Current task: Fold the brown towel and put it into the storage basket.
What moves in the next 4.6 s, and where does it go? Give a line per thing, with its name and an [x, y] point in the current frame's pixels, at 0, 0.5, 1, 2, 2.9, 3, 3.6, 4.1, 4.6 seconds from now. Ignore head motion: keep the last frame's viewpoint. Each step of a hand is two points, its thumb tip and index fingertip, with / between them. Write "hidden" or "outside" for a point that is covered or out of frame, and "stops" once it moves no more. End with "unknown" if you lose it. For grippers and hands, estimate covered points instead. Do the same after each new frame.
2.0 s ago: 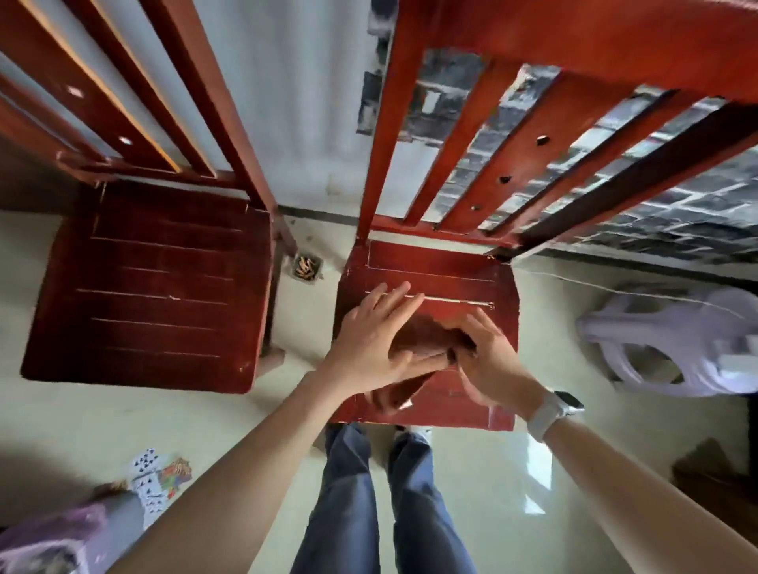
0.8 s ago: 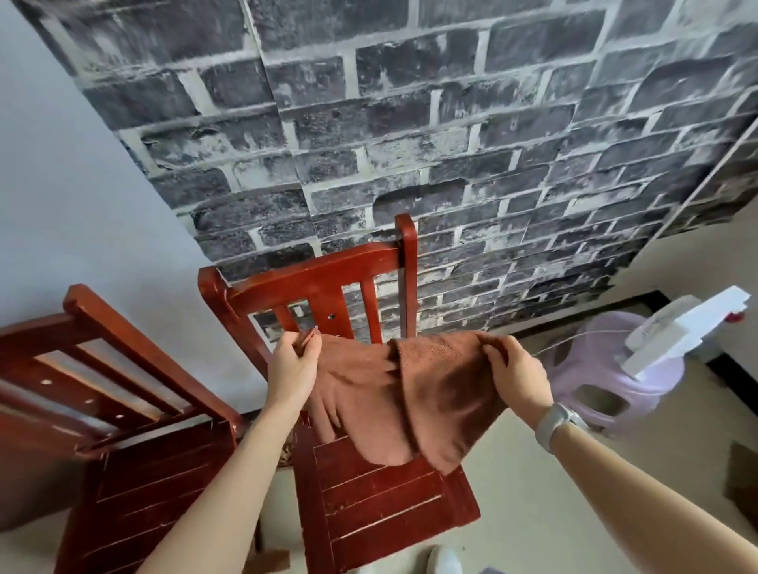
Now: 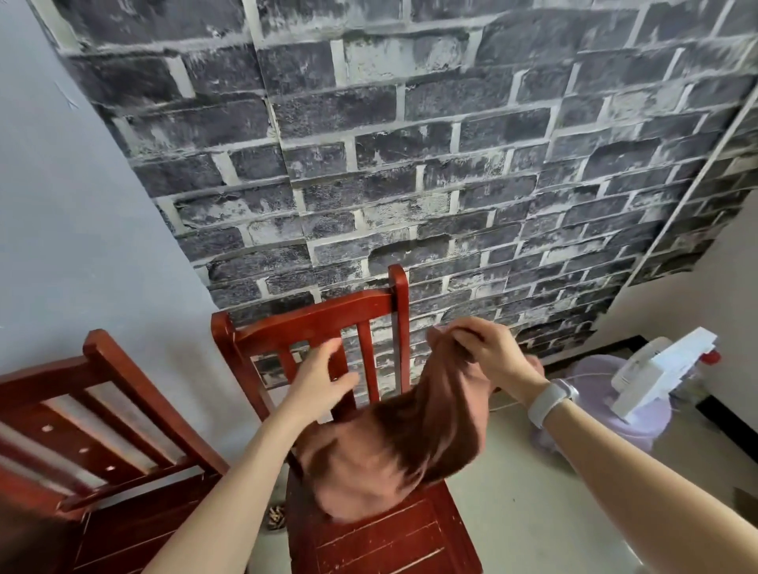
brown towel: [409, 432] [409, 410] [408, 403] [372, 370] [301, 423] [303, 418] [360, 420] [370, 456] [380, 440]
left hand: [355, 370]/[338, 336] [407, 324]/[406, 329] [394, 352]/[384, 370] [356, 287]/[343, 290] [243, 322]/[232, 323] [229, 332]/[214, 332] [265, 409]/[267, 386] [257, 414]/[264, 406] [303, 475]/[301, 453]
right hand: [459, 335]/[446, 332] [454, 325]/[459, 308] [426, 336]/[430, 353] [452, 388]/[456, 380] [385, 395]/[381, 401] [400, 378]/[396, 378] [464, 346]/[454, 344] [468, 381]/[456, 376] [475, 369]/[462, 361]

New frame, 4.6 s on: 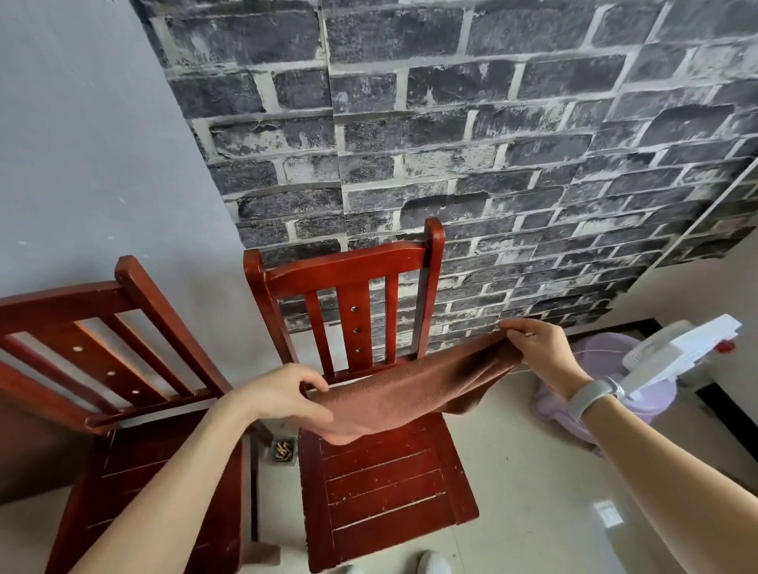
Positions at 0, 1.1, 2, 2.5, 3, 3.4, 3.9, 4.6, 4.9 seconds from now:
brown towel: [409, 391] [372, 391] [376, 476] [378, 473] stops
left hand: [335, 415]/[331, 395] [270, 431]/[283, 417] [325, 470]/[326, 458] [327, 422]/[326, 419] [326, 428]/[325, 428] [318, 423]/[317, 421] [342, 430]/[341, 433] [323, 445]/[322, 443] [311, 439]/[310, 435]
right hand: [507, 332]/[496, 323] [479, 405]/[464, 399] [442, 473]/[432, 470] [432, 415]/[433, 408] [427, 415]/[426, 412] [428, 409]/[427, 408] [430, 412]/[430, 412] [433, 414]/[433, 413] [437, 410]/[435, 409]

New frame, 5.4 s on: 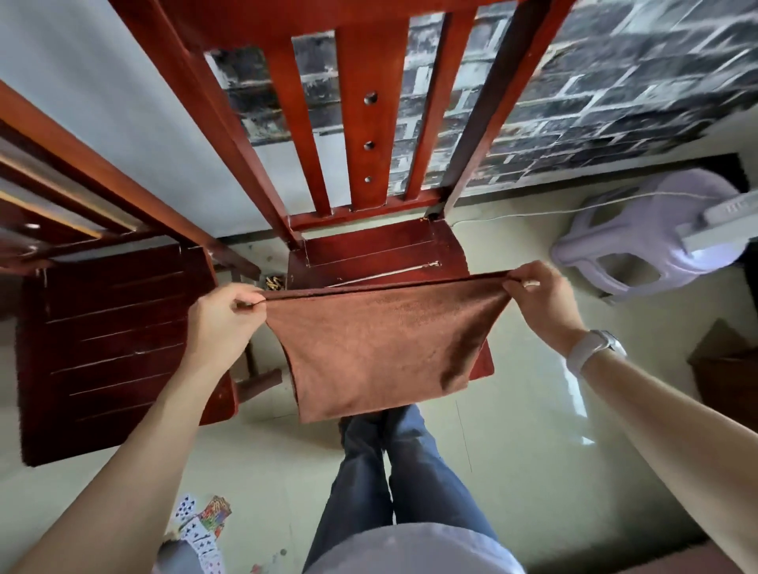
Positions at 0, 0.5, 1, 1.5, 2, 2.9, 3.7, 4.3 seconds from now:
brown towel: [385, 347] [407, 246] [434, 268] [439, 223] [428, 162] [388, 278] [381, 332] [380, 314]
left hand: [260, 308]/[264, 300] [198, 228]/[197, 220] [163, 186]/[177, 166] [153, 145]/[176, 138] [143, 101]/[163, 84] [252, 349]/[265, 338] [294, 364]/[295, 361] [287, 289]/[286, 284]
right hand: [505, 280]/[505, 276] [619, 236]/[620, 215] [728, 180]/[726, 178] [735, 130]/[732, 122] [701, 67]/[702, 62] [532, 293]/[528, 284] [475, 332]/[472, 327] [458, 262]/[459, 258]

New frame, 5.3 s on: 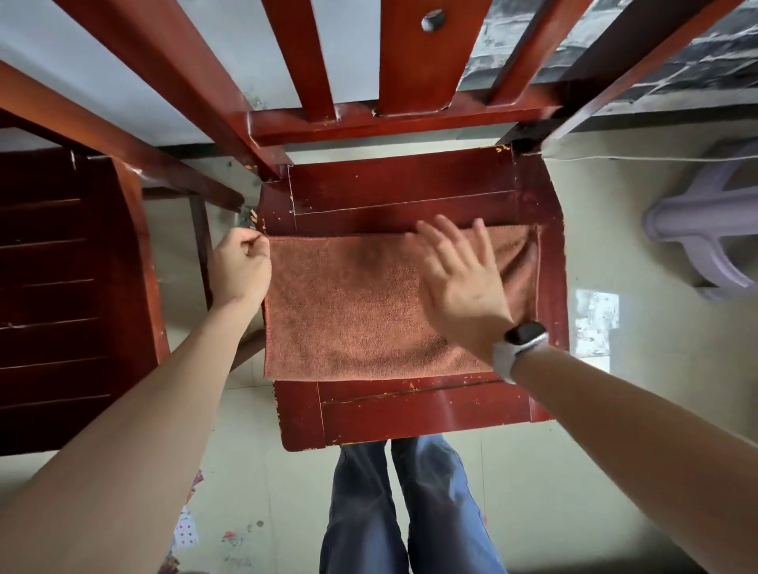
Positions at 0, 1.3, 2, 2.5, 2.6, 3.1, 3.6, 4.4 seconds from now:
brown towel: [397, 304] [400, 303] [386, 300] [389, 303] [390, 304] [346, 307] [333, 315] [310, 314]
left hand: [258, 235]/[256, 231] [358, 300]/[342, 251] [444, 370]/[454, 322] [463, 385]/[464, 338] [462, 371]/[466, 347] [326, 334]/[318, 328] [331, 358]/[325, 344] [255, 354]/[248, 355]
right hand: [425, 274]/[415, 239] [482, 256]/[482, 213] [515, 286]/[522, 286] [513, 292]/[512, 292] [504, 292]/[517, 297] [381, 269]/[364, 256] [346, 245]/[347, 226] [261, 238]/[268, 212]

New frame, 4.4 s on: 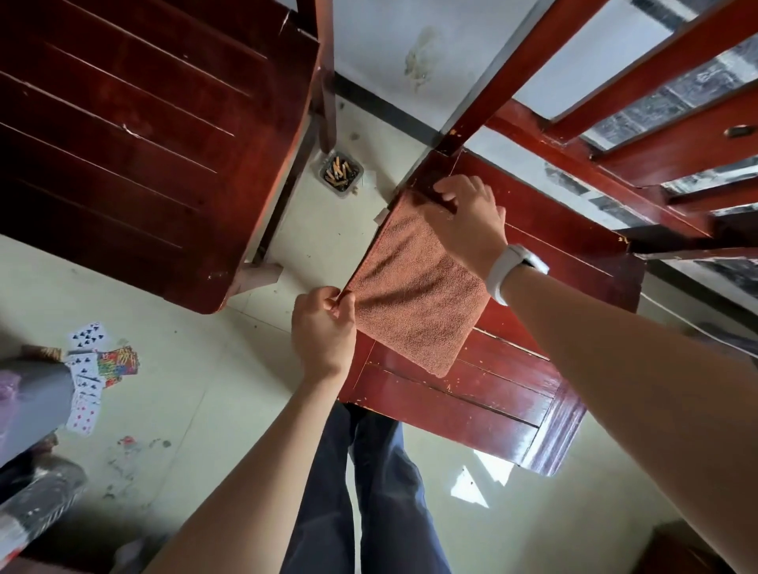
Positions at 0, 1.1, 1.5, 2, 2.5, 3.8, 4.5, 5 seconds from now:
brown towel: [418, 284] [424, 285] [495, 305] [493, 297] [567, 411] outside outside outside
left hand: [344, 291]/[332, 288] [374, 248]/[366, 234] [440, 260]/[429, 197] [454, 254]/[434, 266] [540, 339]/[511, 292] outside outside outside
right hand: [425, 198]/[436, 179] [467, 292]/[474, 295] [510, 254]/[502, 225] [552, 295]/[559, 296] [640, 433]/[674, 411] outside outside outside

